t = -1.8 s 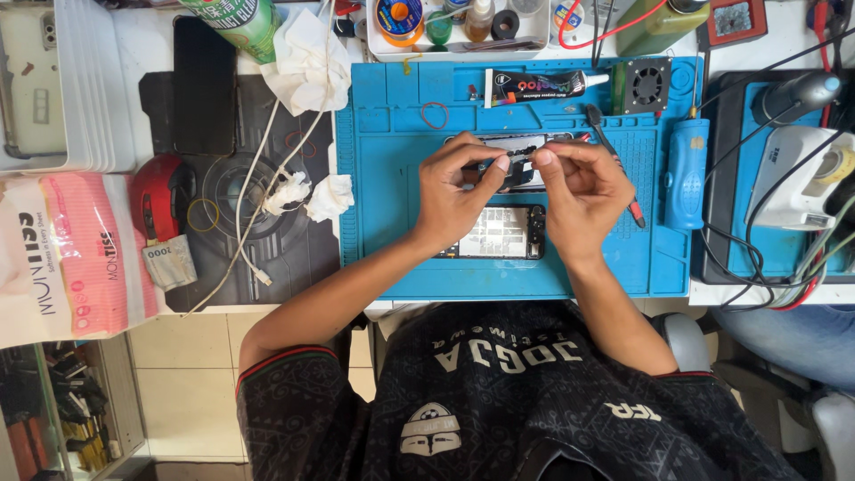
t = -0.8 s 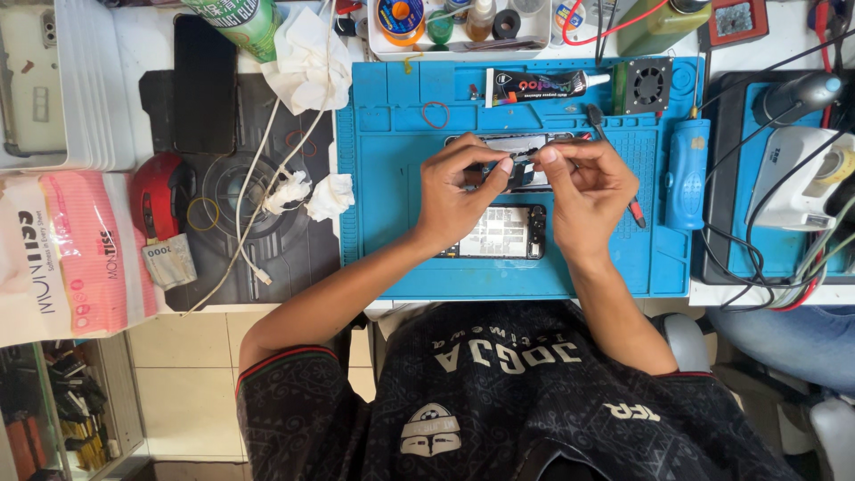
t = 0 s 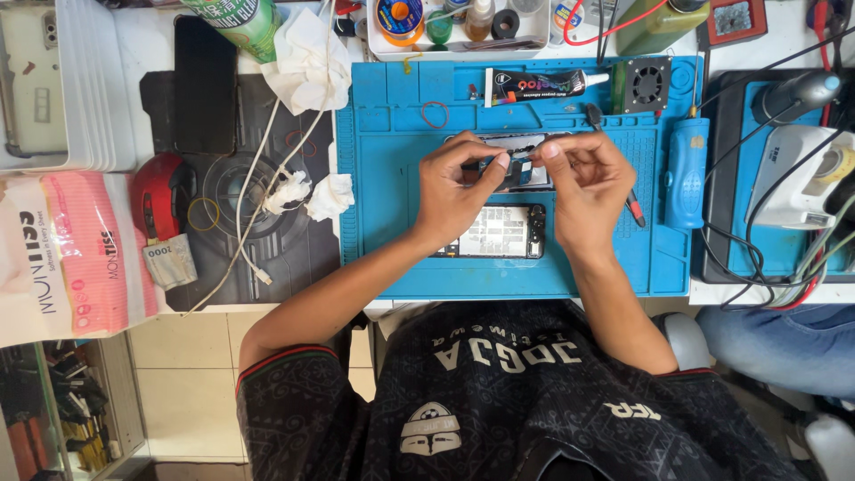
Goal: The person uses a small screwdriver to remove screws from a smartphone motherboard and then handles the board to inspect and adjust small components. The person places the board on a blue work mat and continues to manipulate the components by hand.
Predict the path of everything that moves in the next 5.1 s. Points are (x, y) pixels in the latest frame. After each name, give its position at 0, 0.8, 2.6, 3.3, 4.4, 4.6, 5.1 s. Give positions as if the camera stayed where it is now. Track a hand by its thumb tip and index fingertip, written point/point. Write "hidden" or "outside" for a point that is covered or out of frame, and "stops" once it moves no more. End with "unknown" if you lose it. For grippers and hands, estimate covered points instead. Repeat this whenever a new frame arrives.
blue smartphone motherboard: (512, 166) (511, 164) (517, 151) (516, 157) (532, 171) (545, 153) (544, 148)
left hand: (507, 159)/(509, 156) (505, 157)/(507, 154) (509, 151)/(509, 139) (509, 153)/(512, 145) (506, 177)/(513, 131) (471, 168)/(470, 139) (482, 182)/(485, 133)
right hand: (546, 149)/(554, 146) (548, 150)/(556, 149) outside (623, 116)/(633, 102) (535, 209)/(534, 136) (534, 193)/(550, 122) (536, 179)/(563, 116)

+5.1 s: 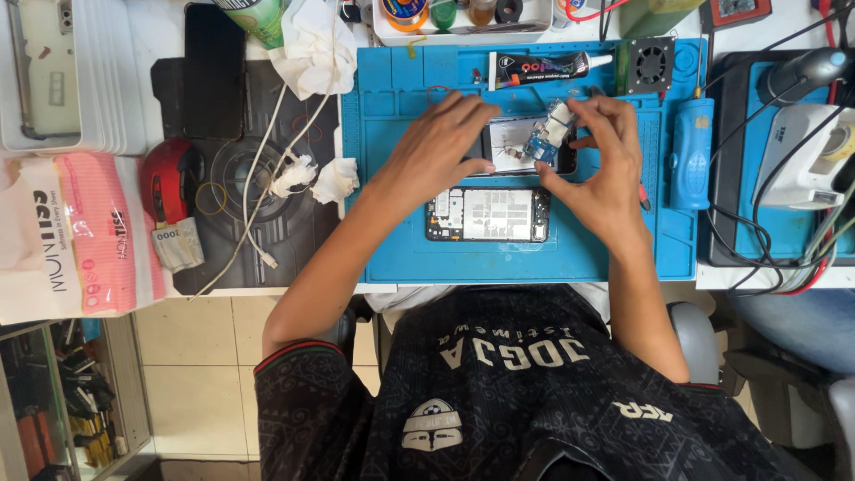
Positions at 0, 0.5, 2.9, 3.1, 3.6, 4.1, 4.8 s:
blue smartphone motherboard: (550, 134) (552, 132) (526, 141) stops
thin metal blade tool: hidden hidden hidden hidden (571, 140) (537, 146) (530, 151)
left hand: (488, 169)/(492, 120) (512, 160)/(510, 150) (501, 141)/(496, 141) (500, 145)/(498, 136) (499, 161)/(509, 146) (503, 162)/(510, 152) (504, 160)/(505, 155)
right hand: (542, 165)/(569, 100) (543, 163)/(570, 105) outside (782, 8)/outside (559, 145)/(556, 132) (541, 144)/(537, 140) (534, 149)/(531, 144)

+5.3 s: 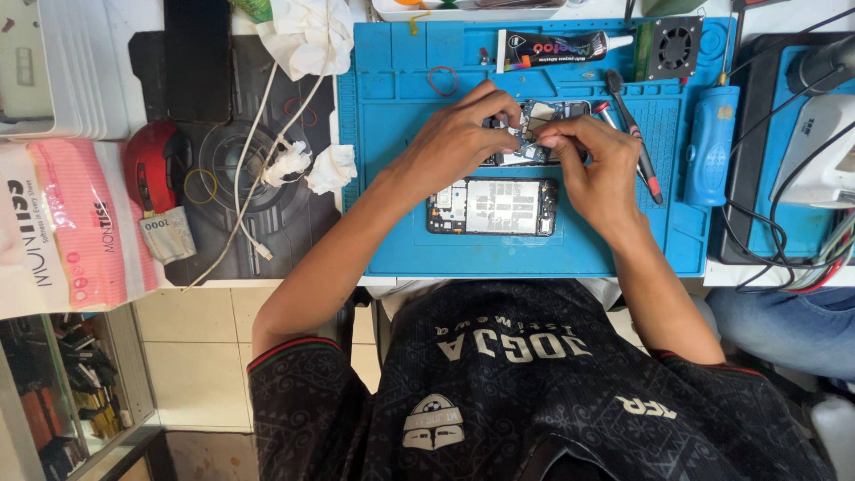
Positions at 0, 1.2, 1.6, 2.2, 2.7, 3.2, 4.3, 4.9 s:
thin metal blade tool: (545, 140) (552, 137) (553, 135) (557, 132) (545, 138) (536, 136) (560, 125) (563, 123)
left hand: (501, 151)/(515, 149) (494, 149)/(511, 152) (497, 150)/(512, 152) (500, 153)/(514, 151) (500, 155)/(512, 151) (500, 154)/(510, 152) (505, 157)/(513, 149) (492, 147)/(488, 130)
right hand: (550, 135)/(545, 127) (557, 131)/(551, 130) (558, 129)/(553, 129) (559, 126)/(557, 129) (550, 129)/(548, 129) (543, 130)/(545, 127) (566, 118)/(565, 121) (575, 116)/(574, 116)

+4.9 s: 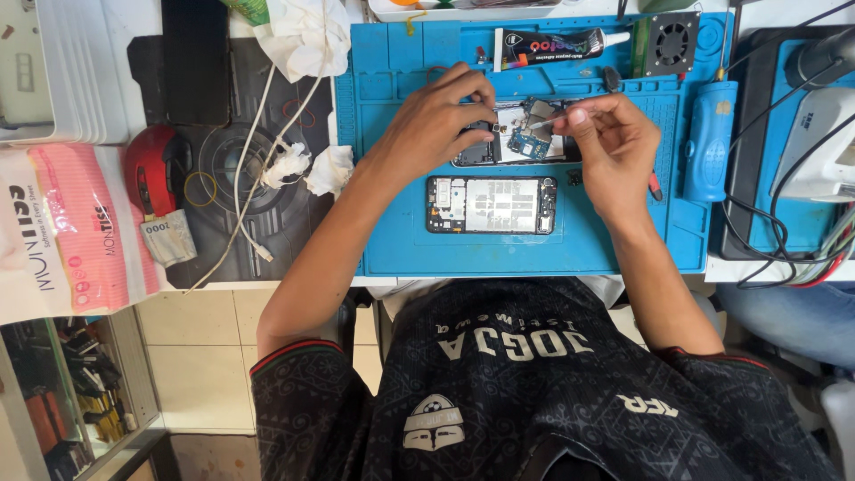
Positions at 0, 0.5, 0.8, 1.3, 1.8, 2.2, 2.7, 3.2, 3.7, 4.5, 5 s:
thin metal blade tool: (561, 119) (560, 125) (552, 142) (592, 142) (656, 167) (640, 167) (615, 161) (620, 153) (641, 146) (627, 154) (632, 148)
tiny camera module: hidden (509, 128) (516, 132) (532, 125) (581, 141) stops
left hand: (490, 144)/(486, 127) (503, 139)/(501, 125) (510, 142)/(511, 126) (521, 129)/(530, 114) (563, 147)/(579, 133) (563, 153)/(570, 137) (560, 143)/(567, 124) (564, 142)/(572, 124) (563, 137)/(569, 126) stops
right hand: (573, 112)/(572, 112) (576, 116)/(572, 116) (568, 138)/(565, 131) (605, 139)/(602, 131) (687, 180)/(715, 167) (659, 179)/(698, 172) (617, 164)/(656, 167) (631, 159)/(666, 157) (661, 155)/(689, 146) (648, 160)/(673, 158) (649, 141)/(679, 143)

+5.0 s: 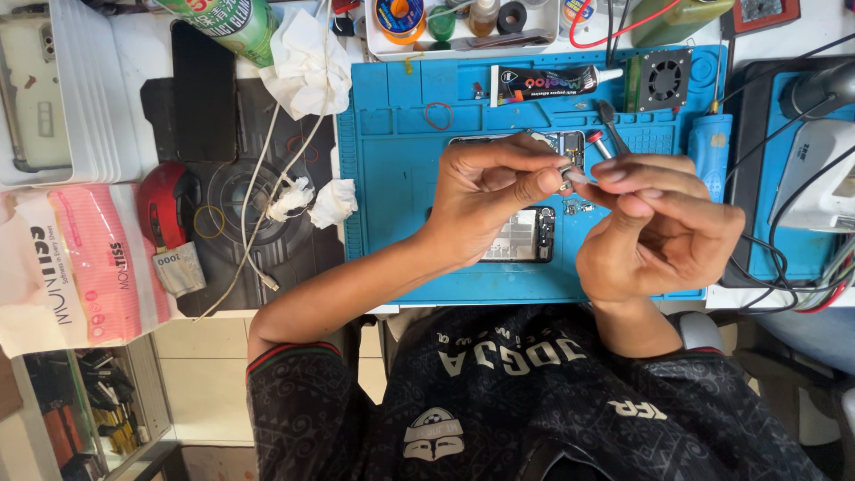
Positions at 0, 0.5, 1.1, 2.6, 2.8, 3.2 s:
thin metal blade tool: (615, 195) (620, 178) stops
right hand: (629, 192)/(660, 190) (645, 165)/(649, 173) (665, 162)/(656, 169) (658, 153)/(649, 167) (663, 157)/(653, 170) (647, 167)/(660, 171)

